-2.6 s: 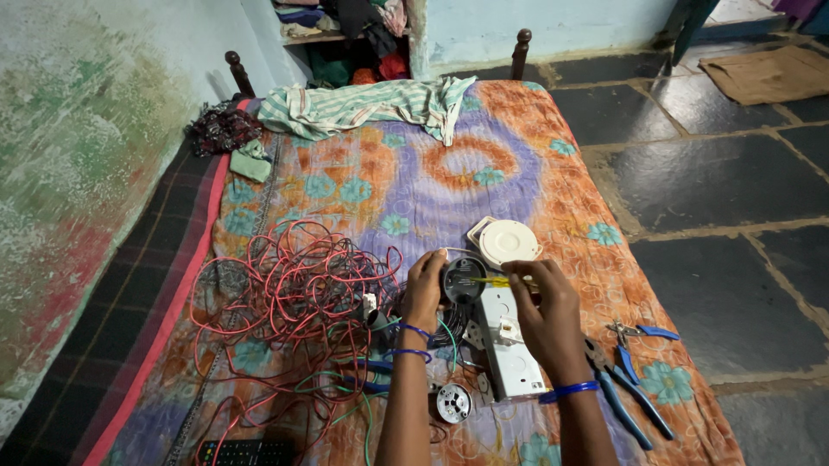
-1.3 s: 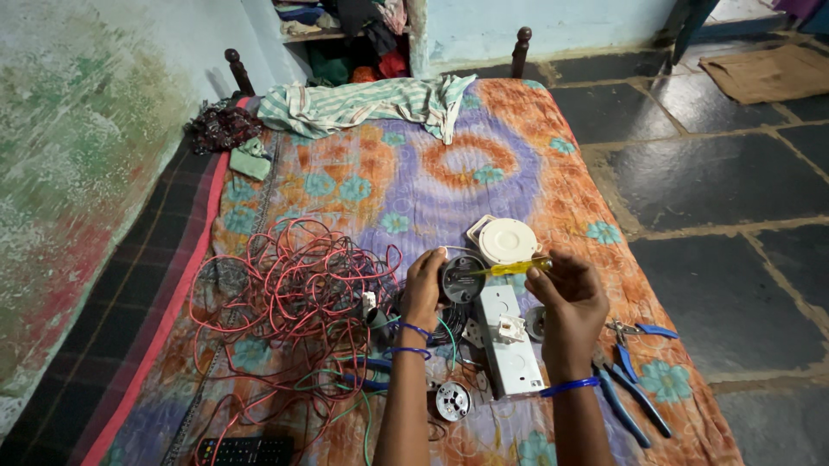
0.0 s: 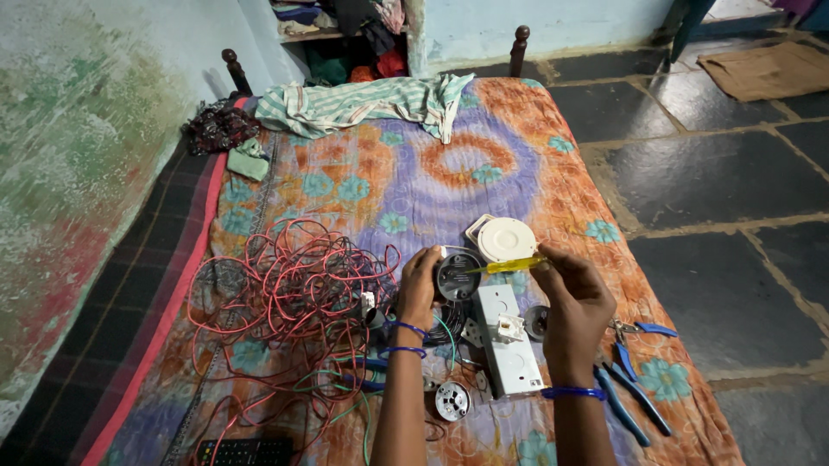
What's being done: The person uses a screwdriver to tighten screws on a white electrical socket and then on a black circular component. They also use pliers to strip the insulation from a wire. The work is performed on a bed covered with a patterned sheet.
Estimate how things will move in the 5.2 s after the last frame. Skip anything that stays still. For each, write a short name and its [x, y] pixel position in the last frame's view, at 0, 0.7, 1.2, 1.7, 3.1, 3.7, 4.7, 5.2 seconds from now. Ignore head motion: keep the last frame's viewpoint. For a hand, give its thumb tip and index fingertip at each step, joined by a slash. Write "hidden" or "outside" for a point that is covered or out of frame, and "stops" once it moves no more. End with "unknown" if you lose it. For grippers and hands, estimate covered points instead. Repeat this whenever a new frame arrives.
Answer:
yellow screwdriver: [505, 265] [510, 271] [551, 317] hidden hidden hidden [493, 325] [520, 292]
black circular component: [457, 276] [460, 276] [463, 275] [475, 280] [481, 280] [479, 279] [476, 275] [493, 278]
left hand: [435, 247]/[442, 261] [438, 248]/[446, 260] [439, 251]/[448, 261] [454, 256]/[462, 268] [461, 259]/[468, 267] [459, 257]/[467, 267] [453, 250]/[462, 262] [470, 241]/[477, 258]
right hand: [544, 265]/[548, 251] [552, 273]/[558, 255] [565, 257]/[556, 252] [469, 282]/[478, 275] [478, 283]/[488, 274] [479, 287]/[481, 273] [522, 298]/[520, 285] [526, 286]/[514, 289]

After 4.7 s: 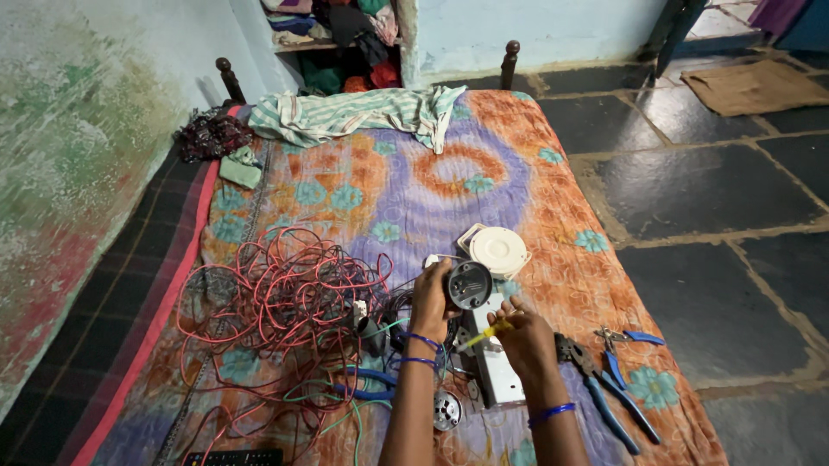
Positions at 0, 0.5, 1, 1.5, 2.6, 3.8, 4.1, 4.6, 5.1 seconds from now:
yellow screwdriver: [484, 335] [512, 302] [517, 292] [585, 372] [586, 391] [557, 382] stops
black circular component: [468, 285] [484, 288] [502, 289] [474, 317] [517, 360] [510, 366] stops
green wire: [390, 325] [390, 325] [390, 325] [390, 325] [390, 325] [390, 325] [409, 331] [403, 332] [395, 334]
left hand: [446, 260]/[454, 272] [462, 251]/[469, 268] [490, 258]/[486, 267] [452, 310]/[463, 312] [478, 338]/[477, 342] [493, 357]/[479, 350] [457, 333]/[451, 336] [424, 355]/[413, 368] [420, 350]/[419, 356]
right hand: [513, 308]/[511, 296] [517, 297]/[505, 300] [525, 288]/[513, 292] [605, 367]/[608, 380] [525, 360]/[529, 367] [559, 398]/[565, 393] [558, 400]/[559, 398] [529, 329]/[530, 324] [433, 377]/[439, 358]

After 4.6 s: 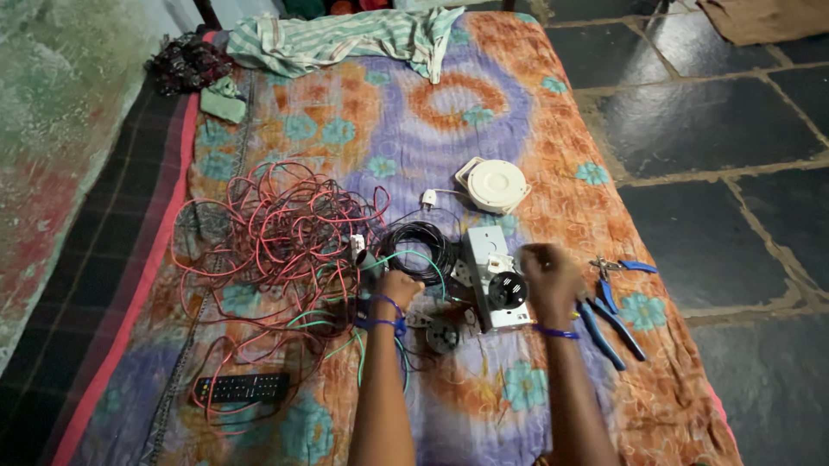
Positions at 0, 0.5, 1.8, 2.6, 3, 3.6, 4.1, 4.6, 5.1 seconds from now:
small blue wire-stripping pliers: [611, 273] [611, 273] [611, 273] [611, 273] [611, 273] [609, 262] [656, 249] [462, 238] [422, 222]
green wire: [404, 254] [399, 255] [359, 221] [363, 205] [392, 199] [393, 190] [376, 189] [363, 194] [359, 191]
left hand: [422, 284]/[412, 297] [418, 280]/[417, 286] [396, 224]/[389, 218] [400, 215]/[379, 201] [409, 210]/[389, 197] [400, 200]/[406, 199] [396, 193]/[398, 195] stops
right hand: [528, 254]/[528, 250] [431, 305]/[437, 287] [409, 236]/[415, 234] [584, 217]/[583, 221] [585, 331]/[616, 314] [590, 279]/[610, 254] [679, 228]/[665, 224] [458, 260]/[463, 225] [439, 248]/[447, 202]

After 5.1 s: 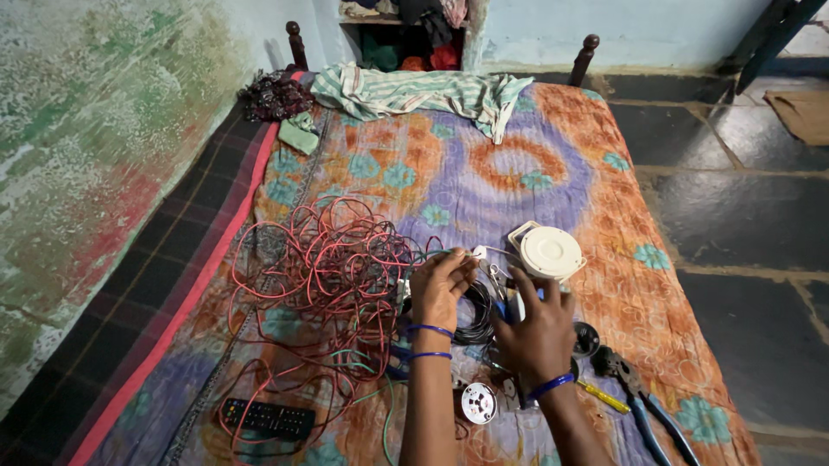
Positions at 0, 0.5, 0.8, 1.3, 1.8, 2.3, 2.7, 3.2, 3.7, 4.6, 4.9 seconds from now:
small blue wire-stripping pliers: [505, 298] [502, 292] [500, 291] [498, 293] [502, 288] [527, 279] [518, 284] [545, 272] [519, 295] stops
green wire: [440, 252] [441, 253] [441, 253] [442, 252] [444, 253] [456, 255] [461, 254] stops
left hand: [456, 254]/[458, 253] [459, 256]/[459, 255] [458, 254]/[457, 254] [455, 255]/[455, 254] [462, 255]/[459, 256] [472, 261]/[470, 246] [468, 253]/[465, 247] [468, 263]/[464, 250] [472, 262]/[471, 258] stops
right hand: [495, 314]/[511, 270] [501, 312]/[511, 258] [503, 310]/[511, 266] [494, 310]/[509, 260] [498, 310]/[509, 261] [511, 304]/[511, 262] [495, 299]/[511, 259] [511, 290]/[530, 255] [492, 314]/[504, 269] [492, 306]/[504, 259] [491, 307]/[504, 258]

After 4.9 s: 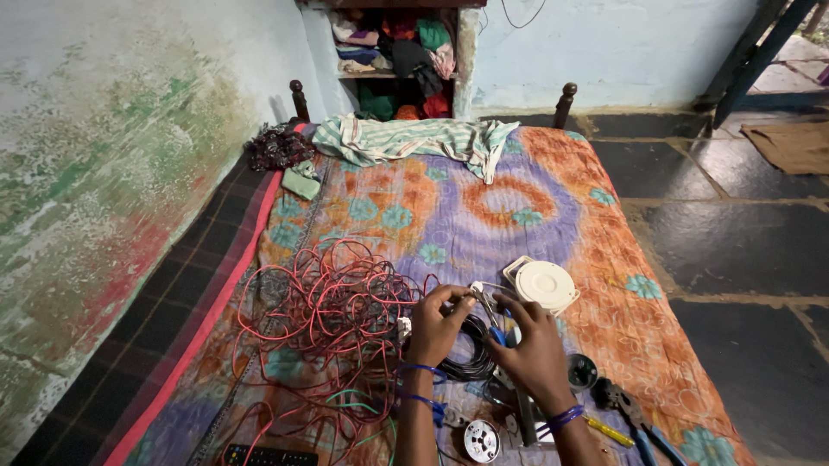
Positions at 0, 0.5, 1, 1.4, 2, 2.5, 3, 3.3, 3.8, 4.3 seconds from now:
small blue wire-stripping pliers: [496, 325] [499, 325] [509, 332] [499, 337] [480, 334] [481, 332] [483, 333] stops
left hand: [470, 300]/[469, 295] [475, 301]/[470, 294] [465, 284]/[462, 288] [451, 293]/[458, 278] [457, 299]/[456, 296] [458, 301]/[458, 298] [458, 302]/[458, 298] [459, 301]/[459, 297] [460, 306]/[462, 305] [459, 305]/[456, 297]
right hand: [487, 342]/[497, 294] [490, 343]/[506, 295] [498, 350]/[515, 305] [489, 352]/[507, 312] [470, 353]/[490, 313] [472, 350]/[491, 312] [476, 351]/[494, 314] [481, 351]/[498, 315] [482, 347]/[501, 304] [484, 349]/[506, 303]

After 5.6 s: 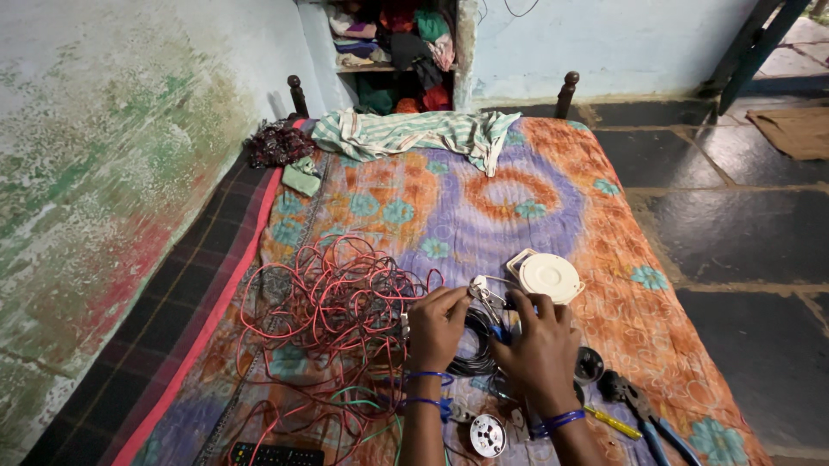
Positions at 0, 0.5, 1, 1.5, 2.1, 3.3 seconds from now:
small blue wire-stripping pliers: [499, 322] [501, 320] [498, 319] [499, 319] [494, 322] [475, 399]
right hand: [494, 342]/[514, 291] [505, 341]/[516, 296] [496, 338]/[514, 294] [493, 338]/[510, 304] [489, 340]/[514, 294] [467, 408]/[491, 375]

